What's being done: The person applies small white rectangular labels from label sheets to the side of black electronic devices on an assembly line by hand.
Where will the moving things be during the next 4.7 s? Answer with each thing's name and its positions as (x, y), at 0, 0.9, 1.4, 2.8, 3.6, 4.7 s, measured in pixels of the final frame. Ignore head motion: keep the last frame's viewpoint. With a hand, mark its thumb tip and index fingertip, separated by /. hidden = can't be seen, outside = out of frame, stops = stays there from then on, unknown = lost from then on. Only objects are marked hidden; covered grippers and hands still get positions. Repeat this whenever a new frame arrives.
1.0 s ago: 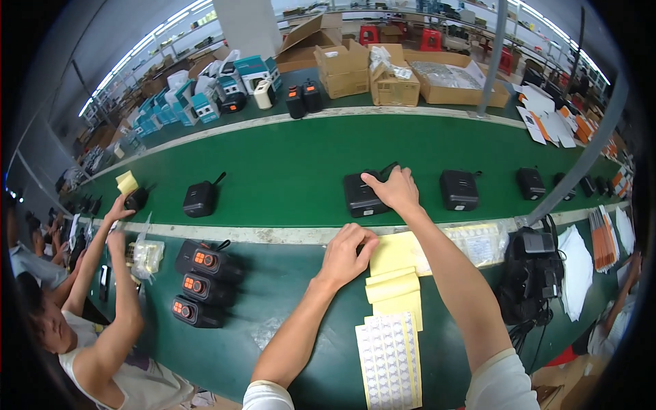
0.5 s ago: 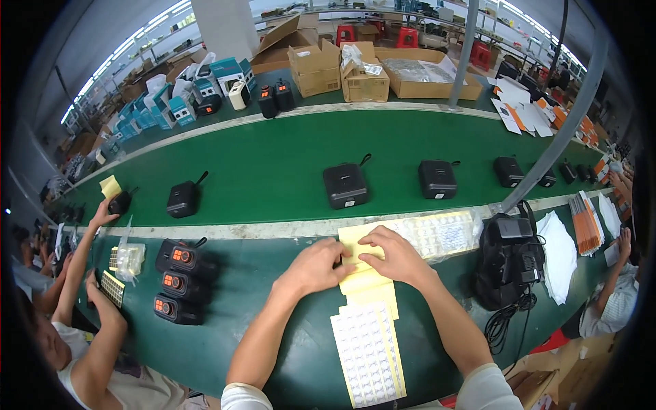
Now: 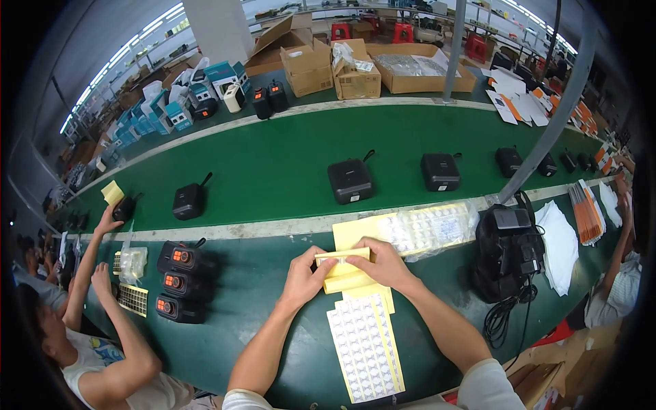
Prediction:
black portable speaker: (189, 201) (189, 201) (189, 201) (323, 213) (321, 190) (353, 174)
curled yellow label sheet: (344, 269) (344, 279) (343, 281) (343, 281) (343, 281) (334, 279)
small white label: hidden (332, 258) (291, 239) (316, 229) (314, 209) (351, 193)
left hand: (332, 260)/(328, 260) (323, 259)/(321, 255) (303, 242)/(304, 245) (314, 227)/(317, 229) (312, 245)/(305, 239) (322, 261)/(319, 259)
right hand: (346, 260)/(350, 253) (350, 265)/(354, 262) (248, 188)/(268, 179) (339, 194)/(325, 201) (323, 176)/(322, 179) (345, 258)/(345, 255)

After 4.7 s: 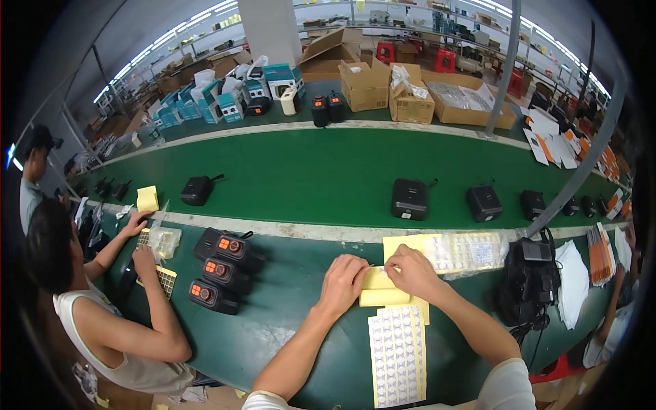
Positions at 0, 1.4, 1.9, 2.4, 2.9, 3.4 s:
black portable speaker: (197, 191) (199, 187) (304, 171) (409, 212) (419, 212) (412, 214)
small white label: hidden hidden (349, 252) (371, 240) (363, 241) (363, 243)
left hand: (368, 270)/(367, 267) (383, 267)/(378, 267) (342, 254)/(342, 255) (366, 239)/(366, 242) (358, 240)/(356, 244) (359, 241)/(354, 247)
right hand: (389, 270)/(388, 267) (204, 195)/(229, 182) (346, 174)/(336, 180) (398, 213)/(376, 215) (391, 217)/(373, 219) (391, 217)/(371, 220)

